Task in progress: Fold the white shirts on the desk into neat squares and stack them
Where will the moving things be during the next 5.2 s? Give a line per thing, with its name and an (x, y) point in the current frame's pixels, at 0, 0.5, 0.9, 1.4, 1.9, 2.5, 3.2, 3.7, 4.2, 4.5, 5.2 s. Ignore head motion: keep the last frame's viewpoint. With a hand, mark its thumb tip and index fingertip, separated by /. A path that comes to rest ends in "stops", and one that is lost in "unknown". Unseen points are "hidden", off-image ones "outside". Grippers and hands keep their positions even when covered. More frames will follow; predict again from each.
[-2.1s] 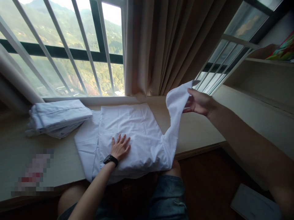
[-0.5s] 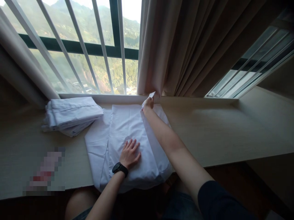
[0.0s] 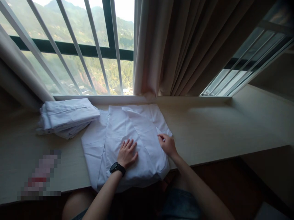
white long-sleeved shirt: (130, 144) (133, 147) (133, 150) (132, 146) (133, 144) (133, 143) (133, 143) (134, 142) (133, 141) (131, 141) (132, 146)
left hand: (136, 152)/(137, 143) (141, 154)/(144, 146) (146, 151)/(147, 148) (146, 154)/(146, 151) (144, 139)/(142, 135) (142, 136)/(140, 132) (132, 129)/(127, 123) (130, 107)/(128, 105) (129, 111)/(128, 105) (159, 143)/(159, 134) (166, 165)/(165, 153)
right hand: (158, 137)/(156, 136) (164, 177)/(161, 169) (158, 181)/(152, 174) (168, 146)/(167, 140) (164, 147)/(164, 139) (165, 147)/(165, 140) (164, 148)/(165, 142) (161, 149)/(161, 140) (161, 148)/(161, 139) (163, 147)/(166, 138) (165, 145)/(166, 142)

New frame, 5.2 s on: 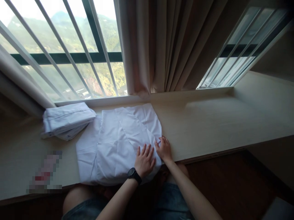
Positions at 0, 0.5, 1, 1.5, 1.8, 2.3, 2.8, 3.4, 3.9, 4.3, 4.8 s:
left hand: (155, 160)/(155, 148) (156, 162)/(155, 151) (136, 157)/(138, 147) stops

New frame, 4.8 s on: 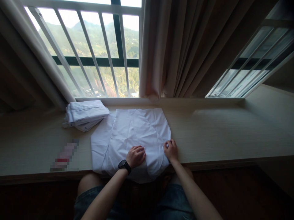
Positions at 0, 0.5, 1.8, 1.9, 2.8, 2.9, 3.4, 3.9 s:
left hand: (145, 155)/(147, 153) (145, 155)/(147, 148) (144, 156)/(146, 148) (144, 156)/(146, 148) (144, 156)/(146, 148) (144, 155)/(146, 148) (160, 163)/(164, 156) (169, 163)/(170, 158)
right hand: (165, 144)/(165, 144) (165, 144)/(165, 144) (169, 143)/(169, 140) stops

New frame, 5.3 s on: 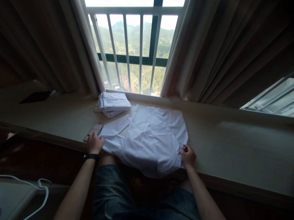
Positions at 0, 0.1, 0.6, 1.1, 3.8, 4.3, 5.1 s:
white long-sleeved shirt: (152, 139) (152, 139) (151, 139) (151, 140) (158, 141) (157, 137) (155, 137)
left hand: (103, 136)/(100, 130) (107, 136)/(105, 128) (114, 125)/(113, 126) (74, 121)/(80, 121) (139, 146)/(138, 139) (141, 141)/(140, 140) (131, 136)/(132, 137)
right hand: (184, 148)/(183, 145) (183, 148)/(183, 145) (183, 148)/(183, 145) (185, 146)/(189, 143) (191, 98)/(189, 98) (177, 99)/(175, 99) (172, 105)/(171, 106)

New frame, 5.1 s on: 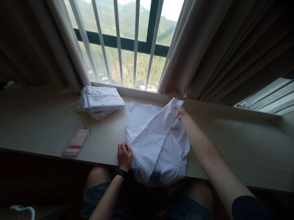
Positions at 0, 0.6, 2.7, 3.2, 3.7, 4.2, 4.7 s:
left hand: (128, 145)/(129, 146) (135, 148)/(135, 138) (134, 147)/(133, 138) stops

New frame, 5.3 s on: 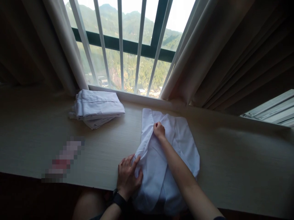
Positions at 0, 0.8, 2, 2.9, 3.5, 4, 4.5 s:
white long-sleeved shirt: (166, 159) (170, 163) (169, 167) (170, 172) (172, 175) (169, 177) (164, 178)
left hand: (138, 169)/(140, 156) (142, 183)/(145, 172) outside outside outside/(146, 214) (147, 211)/(143, 201) (137, 218)/(135, 206)

